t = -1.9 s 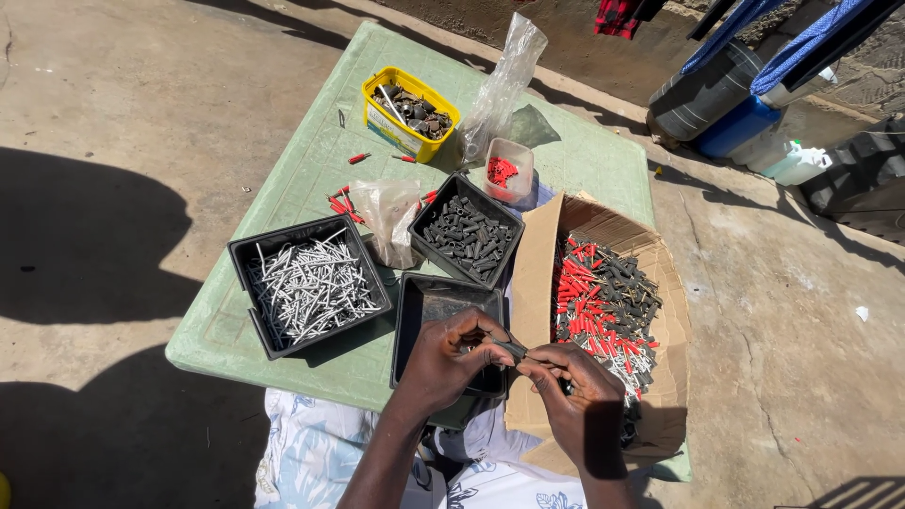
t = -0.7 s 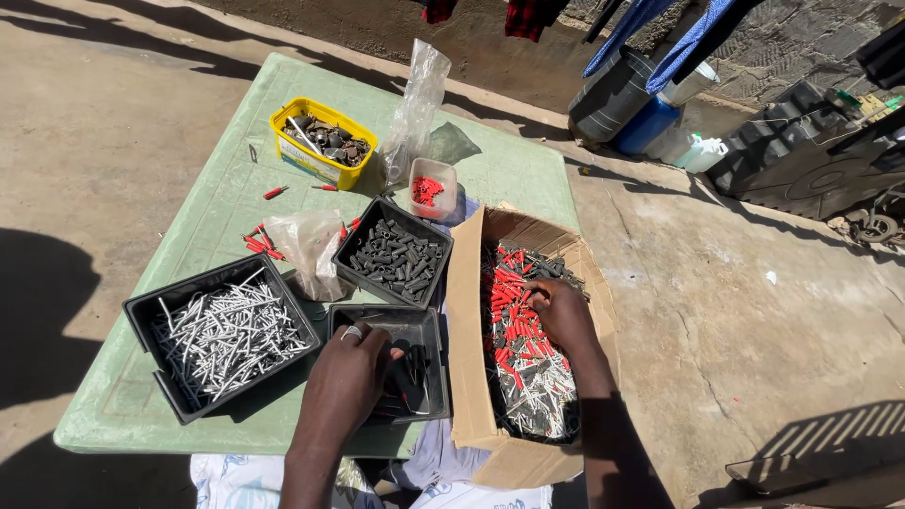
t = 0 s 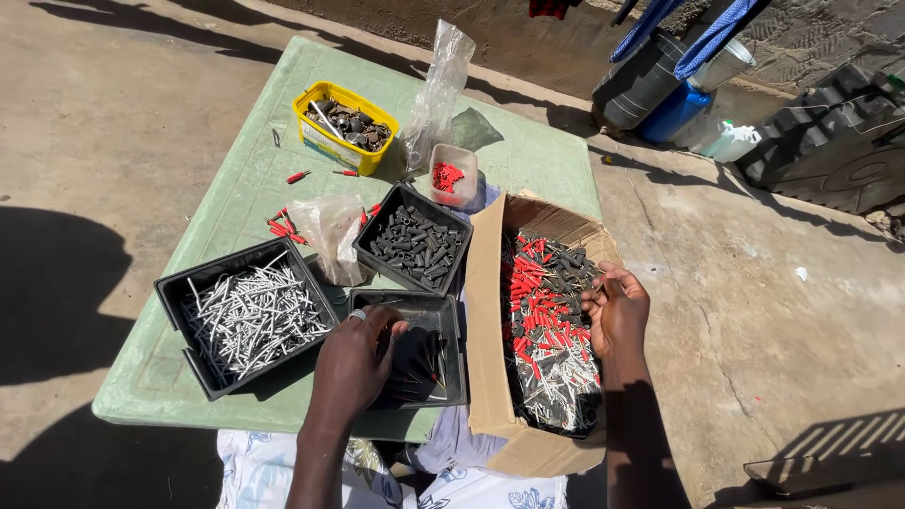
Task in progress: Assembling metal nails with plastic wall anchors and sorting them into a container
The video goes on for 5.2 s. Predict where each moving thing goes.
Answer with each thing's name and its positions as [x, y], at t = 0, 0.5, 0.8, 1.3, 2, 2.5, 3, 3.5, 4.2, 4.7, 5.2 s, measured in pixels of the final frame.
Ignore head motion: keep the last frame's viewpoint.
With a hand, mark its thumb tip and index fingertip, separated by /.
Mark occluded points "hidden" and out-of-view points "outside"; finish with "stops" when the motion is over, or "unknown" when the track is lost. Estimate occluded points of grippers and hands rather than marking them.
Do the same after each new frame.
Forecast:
red anchor with nail: hidden hidden hidden hidden hidden hidden [505, 326] [466, 346] [578, 296] [440, 249] [404, 283]
left hand: [406, 325]/[398, 329] [414, 330]/[407, 327] [422, 333]/[415, 329] [420, 335]/[412, 332] [426, 338]/[417, 340] [429, 340]/[423, 342] [469, 349]/[470, 323] [458, 344]/[453, 339] [425, 332]/[429, 313] [392, 317]/[393, 312] [384, 302]/[377, 281]
right hand: [606, 274]/[603, 274] [582, 284]/[589, 282] [562, 285]/[557, 281] [589, 286]/[585, 289] [584, 298]/[576, 293] [552, 302]/[544, 299] [509, 331]/[505, 322] [469, 353]/[455, 347] [581, 291]/[572, 292] [442, 254]/[442, 256] [399, 291]/[396, 289]

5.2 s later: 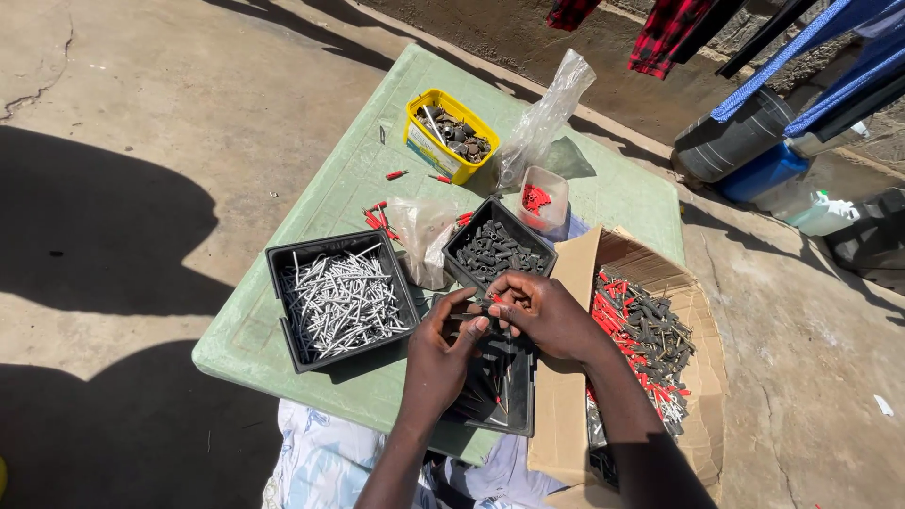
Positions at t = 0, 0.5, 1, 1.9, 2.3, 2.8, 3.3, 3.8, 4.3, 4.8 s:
red anchor with nail: [499, 300] [475, 310] [474, 307] [474, 323] [475, 319] [471, 322] [469, 322] [470, 319] [462, 327] [474, 327]
black plastic sleeve: [482, 304] [461, 308] [458, 308] [463, 325] [455, 324] [454, 324] [454, 323] [456, 322] [452, 326] hidden
left hand: [483, 315]/[475, 292] [459, 320]/[469, 287] [457, 318]/[456, 305] [467, 333]/[466, 328] [461, 338]/[446, 321] [463, 334]/[451, 326] [450, 342]/[458, 310] [425, 359]/[462, 308] [451, 322]/[460, 316] [478, 337]/[473, 318]
right hand: [493, 307]/[489, 304] [486, 308]/[476, 300] [492, 312]/[481, 306] [490, 315]/[486, 324] [500, 308]/[496, 320] [493, 313]/[491, 324] [482, 322]/[485, 323] [484, 318]/[480, 324] [474, 328]/[474, 330] [483, 322]/[484, 332]

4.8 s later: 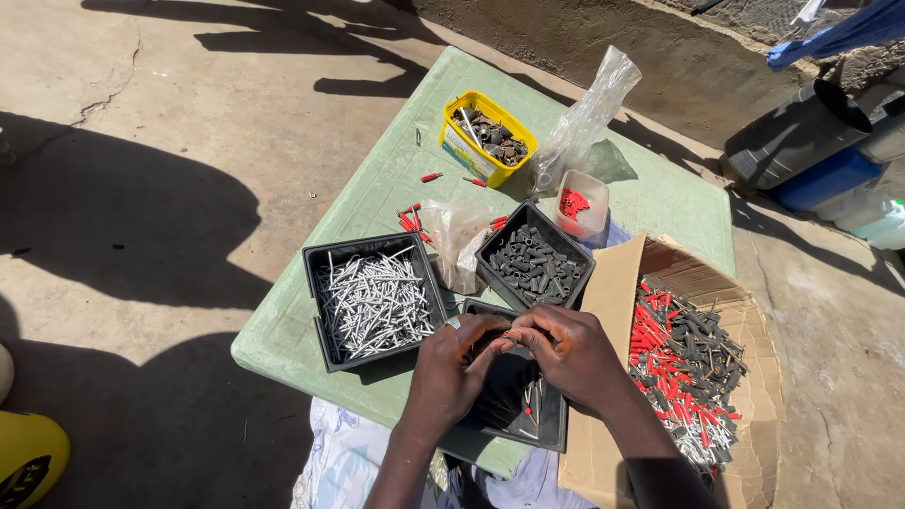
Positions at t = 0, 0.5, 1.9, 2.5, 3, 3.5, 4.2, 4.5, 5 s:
red anchor with nail: hidden hidden hidden hidden hidden hidden hidden [674, 293] [572, 335]
black plastic sleeve: hidden hidden hidden hidden hidden hidden hidden [569, 295] [549, 334]
left hand: [510, 344]/[506, 324] [508, 348]/[506, 333] [511, 361]/[502, 353] [507, 342]/[503, 331] [513, 346]/[510, 334] [509, 344]/[509, 334] [539, 269]/[531, 277] [576, 298]/[569, 288] [546, 339]/[544, 330]
right hand: [516, 329]/[517, 339] [520, 334]/[523, 349] [635, 366]/[644, 371] [679, 319]/[675, 328] [659, 340]/[659, 338] [681, 319]/[679, 311] [680, 318]/[684, 302] [674, 296]/[675, 291] [587, 334]/[585, 336]

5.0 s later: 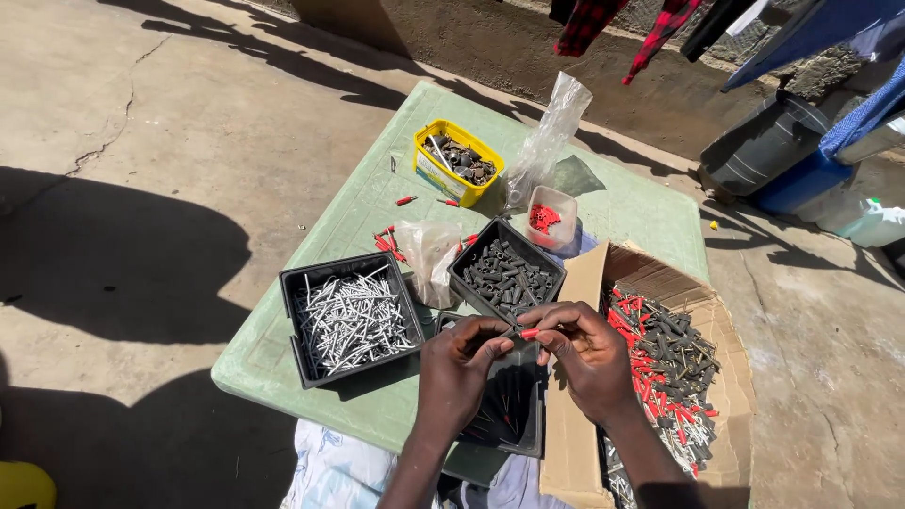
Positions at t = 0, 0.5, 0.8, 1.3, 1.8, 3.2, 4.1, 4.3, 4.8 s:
white paper scrap: hidden hidden hidden [516, 393] [516, 393] [516, 393] [541, 329] [610, 311] hidden
red anchor with nail: [529, 334] [522, 335] [522, 338] [526, 331] [524, 333] [512, 353] hidden hidden hidden
left hand: [508, 340]/[505, 332] [506, 334]/[510, 337] [499, 333]/[507, 339] [504, 331]/[508, 345] [499, 326]/[507, 332] [502, 357]/[516, 343] [464, 365]/[466, 337] [464, 369]/[479, 356] [474, 384]/[478, 382]
right hand: [542, 332]/[541, 333] [534, 338]/[534, 337] [533, 339]/[530, 335] [537, 330]/[538, 333] [532, 332]/[531, 330] [522, 345]/[514, 357] [546, 326]/[544, 316] [624, 315]/[624, 301] [846, 428]/[846, 426]

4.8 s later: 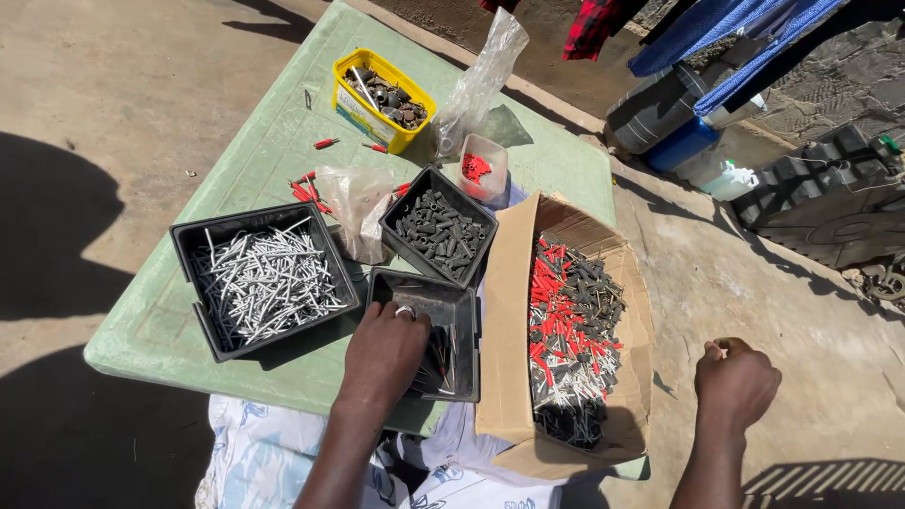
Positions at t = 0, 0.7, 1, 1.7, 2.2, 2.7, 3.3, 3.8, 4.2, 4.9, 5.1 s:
red anchor with nail: hidden hidden hidden [578, 292] [492, 319] [499, 274] [495, 276] [514, 260] [500, 291] [465, 309] [462, 308]
black plastic sleeve: hidden hidden hidden hidden hidden hidden hidden [467, 243] [474, 294] [451, 312] [449, 312]
left hand: [412, 337]/[415, 334] [431, 336]/[425, 314] [425, 338]/[419, 319] [431, 336]/[419, 324] [489, 314]/[490, 317] [439, 281]/[442, 266] [424, 204]/[417, 214] [470, 242]/[467, 231] [470, 306]/[463, 293] [450, 316]/[445, 300] [452, 317]/[454, 299]
right hand: [718, 348]/[718, 346] [524, 330]/[529, 326] [560, 343]/[567, 348] [579, 283]/[575, 287] [497, 328]/[490, 323] [505, 288]/[499, 283] [490, 273]/[484, 268] [516, 258]/[514, 259] [509, 295]/[507, 292] [476, 307]/[478, 304] [472, 311]/[472, 305]

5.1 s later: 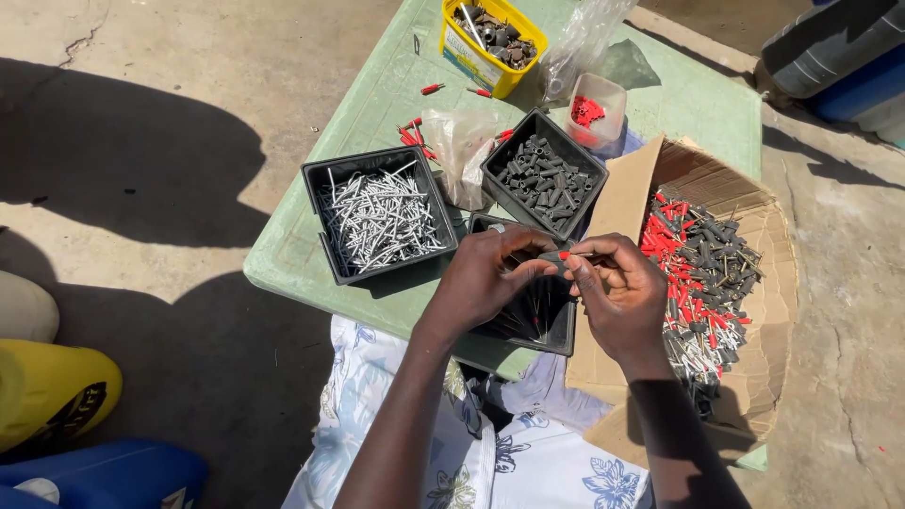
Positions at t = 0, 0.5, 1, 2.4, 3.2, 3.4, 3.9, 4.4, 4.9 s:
red anchor with nail: [564, 256] [560, 256] [550, 264] [564, 261] [631, 243] [643, 233] [669, 229] [613, 203] [572, 232]
black plastic sleeve: [550, 257] [548, 253] [541, 264] [545, 258] [621, 240] [621, 224] hidden hidden hidden
left hand: [553, 263]/[556, 244] [550, 255]/[549, 240] [540, 268]/[556, 256] [537, 258]/[550, 252] [639, 242]/[636, 246] [627, 222]/[624, 227] [565, 188]/[568, 169] [562, 208]/[562, 212] [553, 220]/[554, 237]
right hand: [574, 259]/[575, 253] [566, 256]/[559, 246] [558, 259]/[547, 280] [581, 264]/[576, 268] [642, 244]/[632, 266] [669, 237]/[664, 273] [691, 234]/[690, 276] [628, 209]/[621, 208] [591, 237]/[584, 236]

